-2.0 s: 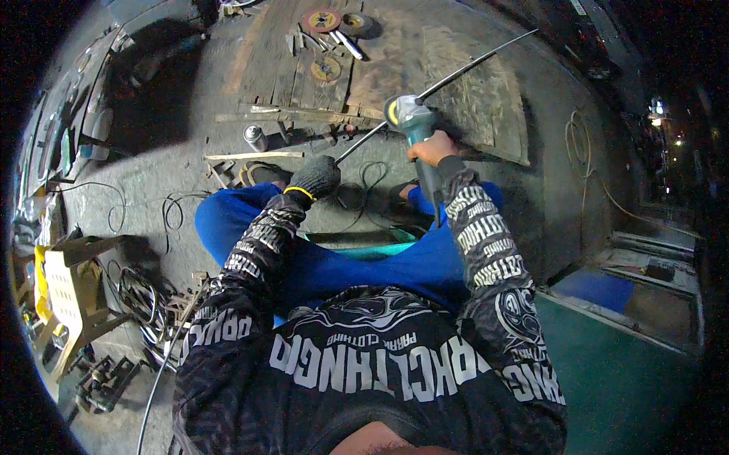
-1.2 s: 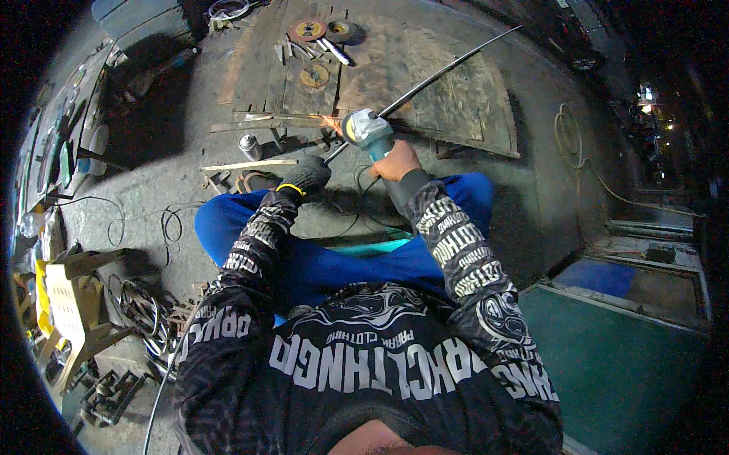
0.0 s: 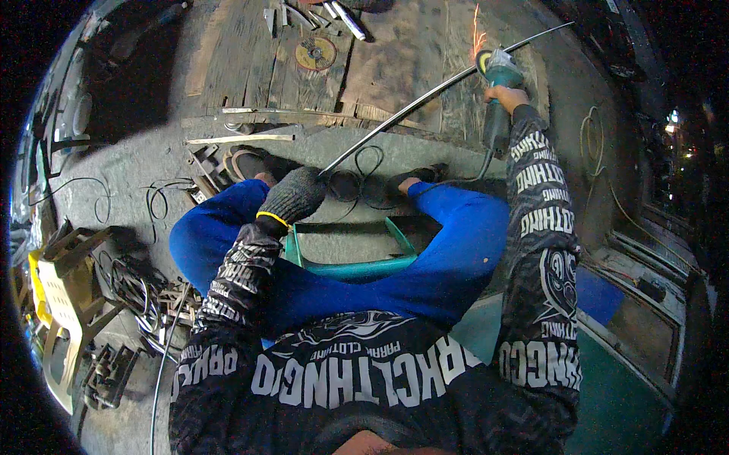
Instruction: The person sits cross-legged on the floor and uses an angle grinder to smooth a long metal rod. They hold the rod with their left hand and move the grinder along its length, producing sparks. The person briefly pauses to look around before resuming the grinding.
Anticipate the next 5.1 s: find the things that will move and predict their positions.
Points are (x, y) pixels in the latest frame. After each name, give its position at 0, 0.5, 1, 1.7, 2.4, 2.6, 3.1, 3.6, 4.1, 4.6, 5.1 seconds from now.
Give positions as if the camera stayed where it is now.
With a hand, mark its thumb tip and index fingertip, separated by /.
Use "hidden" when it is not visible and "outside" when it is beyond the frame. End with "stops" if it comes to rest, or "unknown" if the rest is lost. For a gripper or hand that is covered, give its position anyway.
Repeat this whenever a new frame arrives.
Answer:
teal angle grinder: (501, 82) (469, 100) (437, 128) (396, 157) (444, 168) (447, 154) (450, 168) (455, 169) (461, 172) (470, 164) (474, 191)
long metal rod: (335, 164) (334, 163) (336, 157) (338, 155) (305, 219) (305, 219) (305, 219) (305, 219) (305, 219) (345, 186) (338, 183)
left hand: (323, 183)/(316, 183) (319, 187)/(314, 185) (316, 184)/(312, 181) (315, 187)/(312, 183) (276, 389)/(263, 381) (264, 400)/(253, 394) (248, 376)/(239, 371) (255, 376)/(247, 371) (257, 370)/(250, 365) (327, 228)/(307, 209) (323, 218)/(318, 214)
right hand: (481, 101)/(490, 98) (453, 118)/(468, 117) (420, 155)/(442, 148) (385, 186)/(406, 161) (441, 173)/(434, 171) (441, 164)/(433, 159) (444, 180)/(444, 156) (449, 181)/(445, 164) (456, 181)/(451, 170) (471, 162)/(456, 155) (482, 188)/(473, 188)

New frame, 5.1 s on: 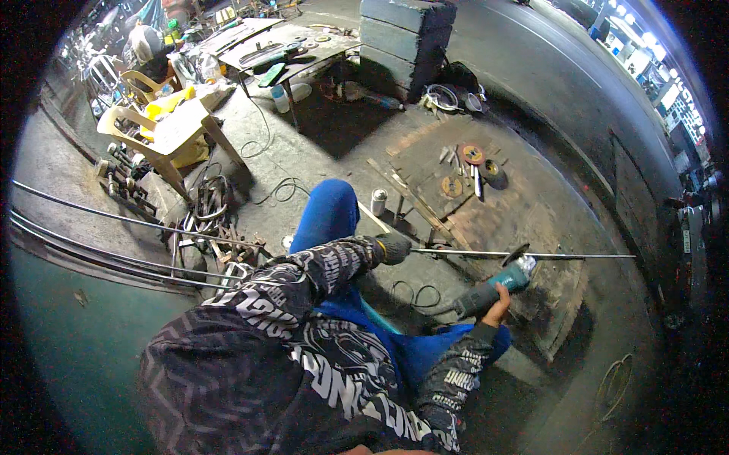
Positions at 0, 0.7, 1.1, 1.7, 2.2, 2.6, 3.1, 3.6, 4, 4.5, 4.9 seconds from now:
teal angle grinder: (496, 288) (473, 284) (456, 276) (448, 263) (499, 261) (538, 264) (534, 260) (478, 252) (445, 252) (479, 254) (521, 256)
left hand: (404, 255)/(401, 254) (410, 242)/(405, 241) stops
right hand: (501, 286)/(495, 287) (463, 285)/(464, 282) (439, 281)/(451, 280) (433, 271)/(452, 273) (484, 268)/(499, 275) (522, 271)/(523, 274) (518, 268)/(522, 271) (461, 263)/(474, 268) (429, 264)/(453, 263) (462, 264)/(478, 270) (504, 266)/(509, 267)

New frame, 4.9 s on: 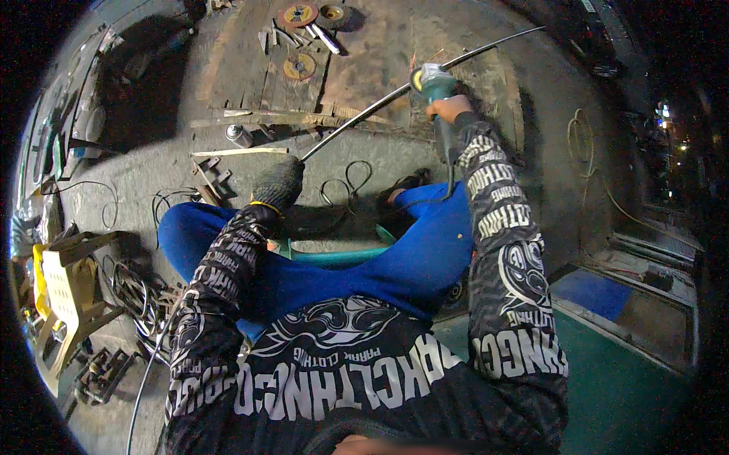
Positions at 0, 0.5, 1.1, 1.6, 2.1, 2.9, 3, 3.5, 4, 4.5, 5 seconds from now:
teal angle grinder: (441, 93) (475, 70) (438, 91) (368, 138) (359, 151) (462, 74) (469, 69) (445, 88) (363, 140) (371, 142) (442, 93)
right hand: (428, 118)/(433, 112) (458, 87)/(462, 85) (427, 120)/(432, 115) (359, 170)/(382, 157) (352, 182)/(376, 165) (452, 98)/(451, 95) (457, 91)/(455, 87) (430, 113)/(436, 108) (351, 172)/(374, 161) (360, 170)/(384, 159) (429, 121)/(438, 115)

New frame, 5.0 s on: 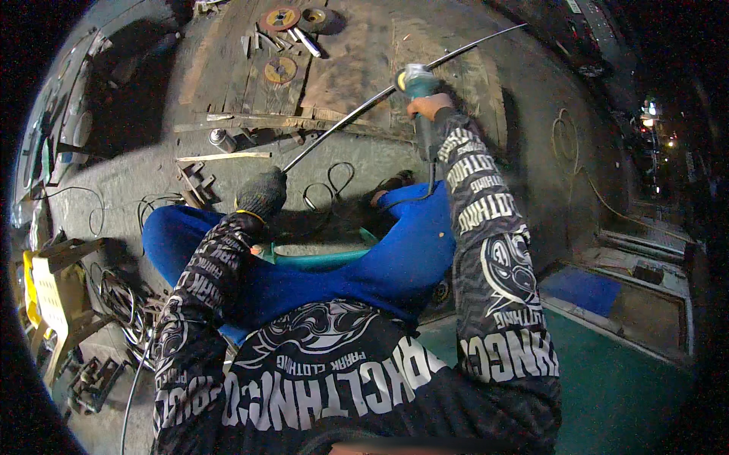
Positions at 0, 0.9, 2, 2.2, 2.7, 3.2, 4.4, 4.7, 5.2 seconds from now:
teal angle grinder: (421, 92) (451, 71) (324, 161) (326, 155) (397, 98) (451, 66) (383, 124) (349, 147) (326, 155)
right hand: (408, 121)/(418, 115) (439, 93)/(437, 89) (320, 193)/(345, 172) (321, 189)/(346, 170) (386, 130)/(404, 125) (440, 83)/(438, 85) (374, 147)/(390, 142) (341, 176)/(362, 161) (323, 189)/(346, 167)

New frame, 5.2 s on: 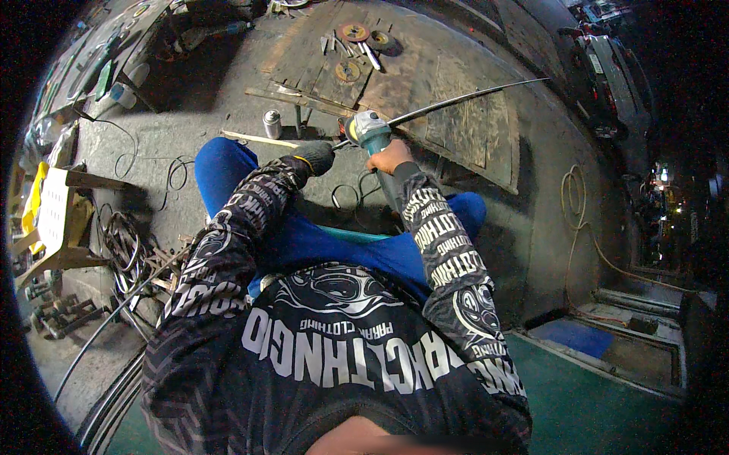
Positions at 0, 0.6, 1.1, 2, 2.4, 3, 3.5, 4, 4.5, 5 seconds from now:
teal angle grinder: (377, 142) (396, 139) (433, 122) (488, 94) (485, 98) (438, 115) (391, 141) (388, 155) (400, 165) (378, 159)
right hand: (369, 167)/(389, 158) (384, 161)/(404, 155) (422, 143)/(435, 140) (476, 104)/(476, 105) (470, 109)/(475, 108) (422, 128)/(439, 130) (382, 161)/(394, 154) (383, 156)/(387, 155) (398, 166)/(388, 160) (367, 176)/(383, 162)

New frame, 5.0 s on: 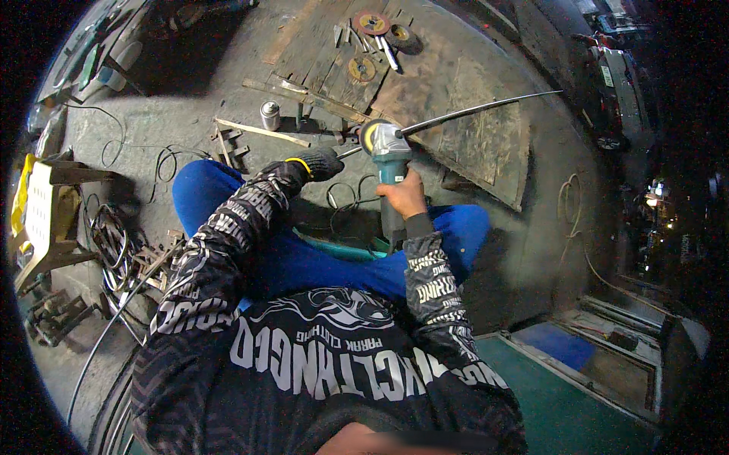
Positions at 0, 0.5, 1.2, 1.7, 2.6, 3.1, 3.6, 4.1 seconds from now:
teal angle grinder: (392, 169) (405, 156) (464, 137) (496, 120) (487, 122) (433, 129) (396, 147) (387, 152)
right hand: (380, 188)/(397, 172) (390, 174)/(414, 161) (449, 149)/(467, 151) (484, 130)/(486, 131) (474, 133)/(475, 133) (420, 147)/(434, 148) (383, 173)/(406, 158) (376, 175)/(397, 157)

